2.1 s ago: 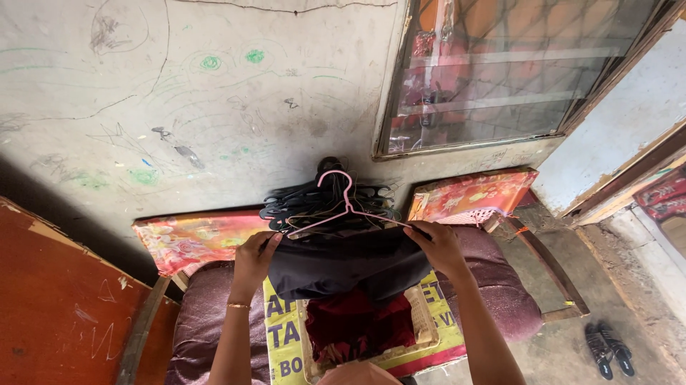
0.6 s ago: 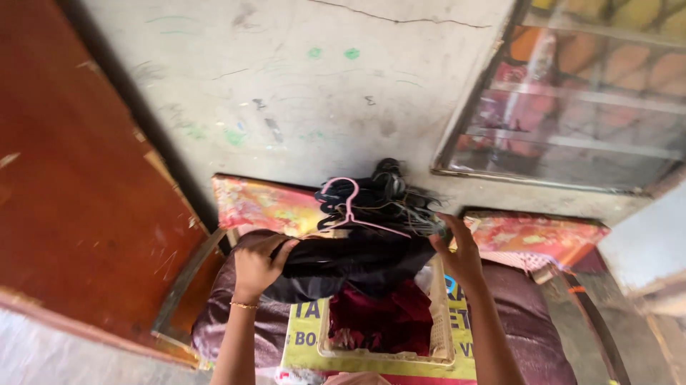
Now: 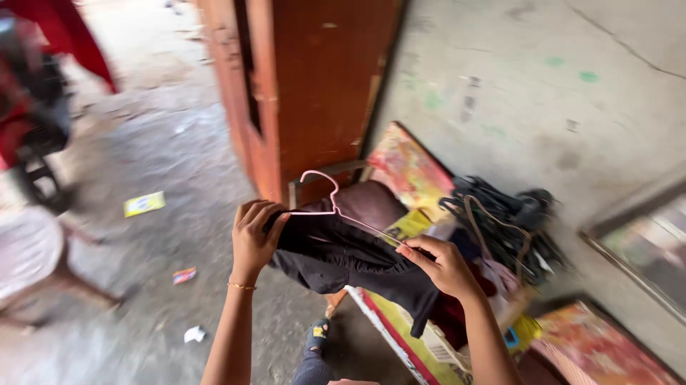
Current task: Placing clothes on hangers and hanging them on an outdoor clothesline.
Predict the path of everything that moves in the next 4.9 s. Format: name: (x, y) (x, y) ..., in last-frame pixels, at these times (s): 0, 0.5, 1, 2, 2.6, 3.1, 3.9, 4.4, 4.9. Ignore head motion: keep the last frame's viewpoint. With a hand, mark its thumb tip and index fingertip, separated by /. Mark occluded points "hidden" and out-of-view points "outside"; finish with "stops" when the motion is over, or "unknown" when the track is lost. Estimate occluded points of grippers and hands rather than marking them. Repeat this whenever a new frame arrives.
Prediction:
pink wire hanger: (337, 214) outside hidden hidden hidden hidden hidden hidden hidden
left hand: (287, 215)/(284, 208) outside unknown
right hand: (401, 250)/(397, 250) (147, 333)/(146, 332) unknown

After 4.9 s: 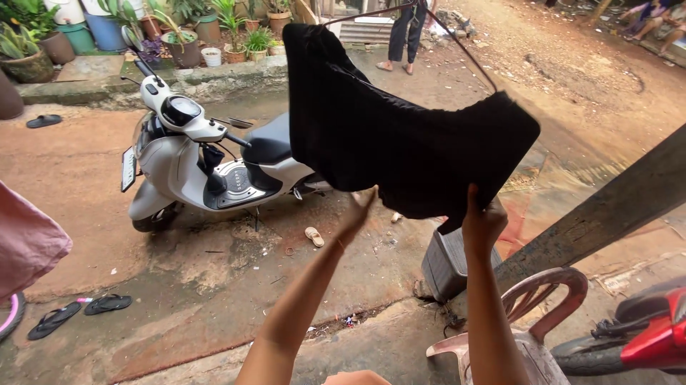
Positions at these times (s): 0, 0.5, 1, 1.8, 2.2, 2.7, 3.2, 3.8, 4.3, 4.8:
black shorts: (402, 144) (363, 148) (344, 153) (344, 153) hidden hidden hidden hidden hidden hidden
left hand: (389, 188)/(375, 185) (314, 189)/(311, 188) (271, 216)/(273, 217) (150, 297)/(130, 298) outside outside unknown
right hand: (470, 186)/(474, 206) (454, 229)/(451, 230) (319, 242)/(331, 238) (193, 285)/(197, 268) outside outside outside unknown

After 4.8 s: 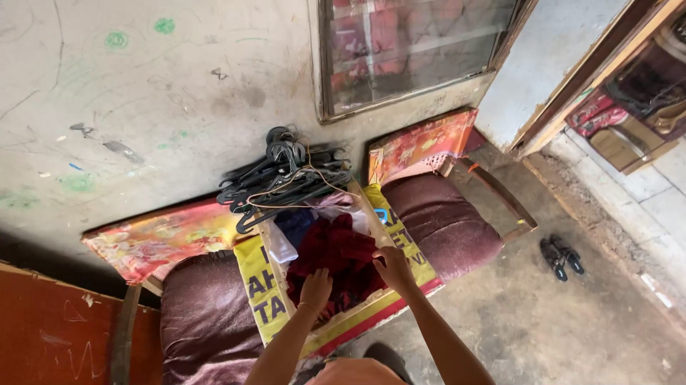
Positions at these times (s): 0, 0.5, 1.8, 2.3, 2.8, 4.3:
left hand: (326, 290)/(328, 282) (338, 282)/(336, 282) (349, 257)/(341, 235) (332, 253)/(329, 233) (330, 257)/(326, 239) (284, 223)/(280, 234)
right hand: (374, 261)/(372, 257) (348, 258)/(348, 253) (375, 247)/(367, 226) (360, 242)/(358, 230) (353, 247)/(355, 243) (405, 222)/(410, 223)

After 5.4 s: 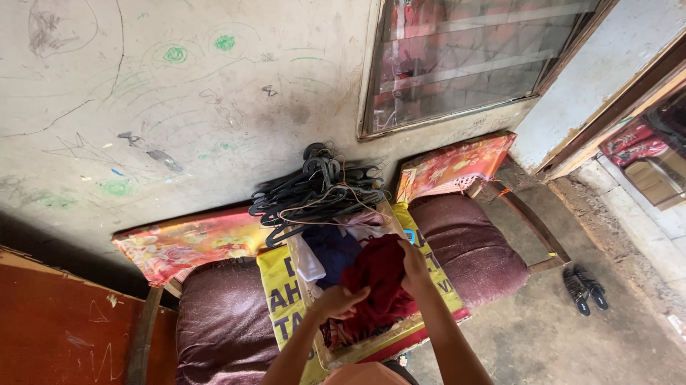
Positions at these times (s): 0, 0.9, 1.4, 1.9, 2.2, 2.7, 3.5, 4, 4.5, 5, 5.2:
maroon shorts: (377, 280) (355, 287) (365, 283) (358, 273) (358, 277) (362, 283) (387, 288) (382, 277) (370, 267) (366, 285) (363, 290)
left hand: (355, 304)/(363, 292) (347, 259)/(340, 255) (339, 265)/(341, 261) (348, 252)/(347, 251) (337, 250)/(335, 266) (306, 242)/(305, 244) (374, 283)/(363, 293) (331, 259)/(336, 243) (358, 293)/(322, 289) (339, 284)/(330, 269) (347, 288)/(337, 272)
right hand: (397, 238)/(391, 242) (372, 262)/(374, 259) (388, 247)/(392, 250) (374, 282)/(373, 260) (390, 264)/(386, 255) (419, 263)/(422, 263) (410, 243)/(419, 250) (418, 251)/(428, 244) (415, 256)/(426, 251) (411, 259)/(406, 239) (400, 266)/(388, 246)

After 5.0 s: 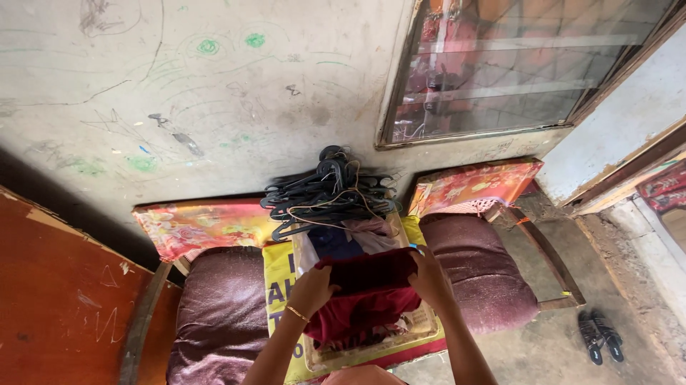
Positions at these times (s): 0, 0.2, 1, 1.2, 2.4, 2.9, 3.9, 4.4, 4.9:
beige wire hanger: (340, 207) (340, 207) (340, 207) (340, 207) (340, 207) (340, 207) (384, 229) (389, 230) (364, 210)
left hand: (335, 289)/(329, 272) (342, 294)/(335, 276) (350, 281)/(348, 277) (328, 275)/(331, 274) (332, 289)/(319, 285) (319, 258)/(307, 275) (329, 258)/(320, 274) (325, 262)/(319, 281) (336, 252)/(328, 272)
right hand: (411, 276)/(409, 255) (399, 281)/(390, 259) (409, 293)/(386, 279) (413, 297)/(387, 288) (408, 273)/(395, 262) (357, 208)/(371, 187) (367, 207)/(379, 223) (370, 190)/(378, 205) (407, 198)/(401, 206)

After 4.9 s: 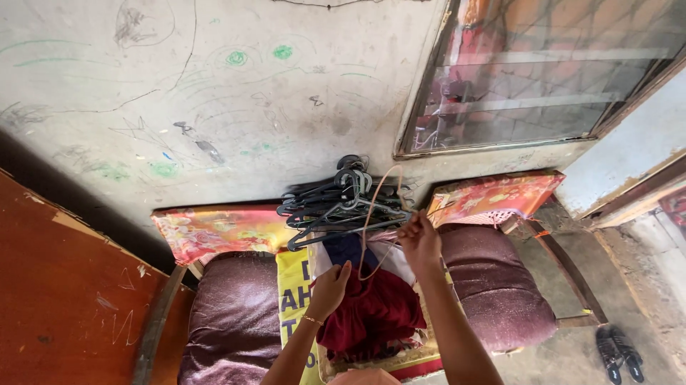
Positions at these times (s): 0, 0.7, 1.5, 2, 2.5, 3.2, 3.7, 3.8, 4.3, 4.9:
maroon shorts: (372, 312) (367, 306) (375, 305) (369, 289) (365, 270) (358, 308) (373, 304) (376, 294) (366, 281) (368, 289)
beige wire hanger: (378, 222) (372, 267) (379, 265) (353, 227) (315, 195) (374, 256) (392, 235) (411, 220) (436, 216) (409, 232)
left hand: (349, 264)/(341, 285) (332, 258)/(324, 261) (358, 281)/(351, 254) (326, 249)/(322, 263) (284, 231)/(283, 245) (340, 264)/(336, 272) (324, 256)/(315, 239) (329, 275)/(318, 276) (285, 265)/(285, 267) (286, 271)/(284, 258)
right hand: (422, 212)/(416, 220) (400, 245)/(406, 263) (406, 244)/(403, 254) (403, 275)/(425, 249) (426, 299)/(427, 283) (428, 271)/(448, 249) (424, 261)/(421, 249) (433, 254)/(433, 244) (446, 247)/(446, 242) (436, 262)/(431, 254)

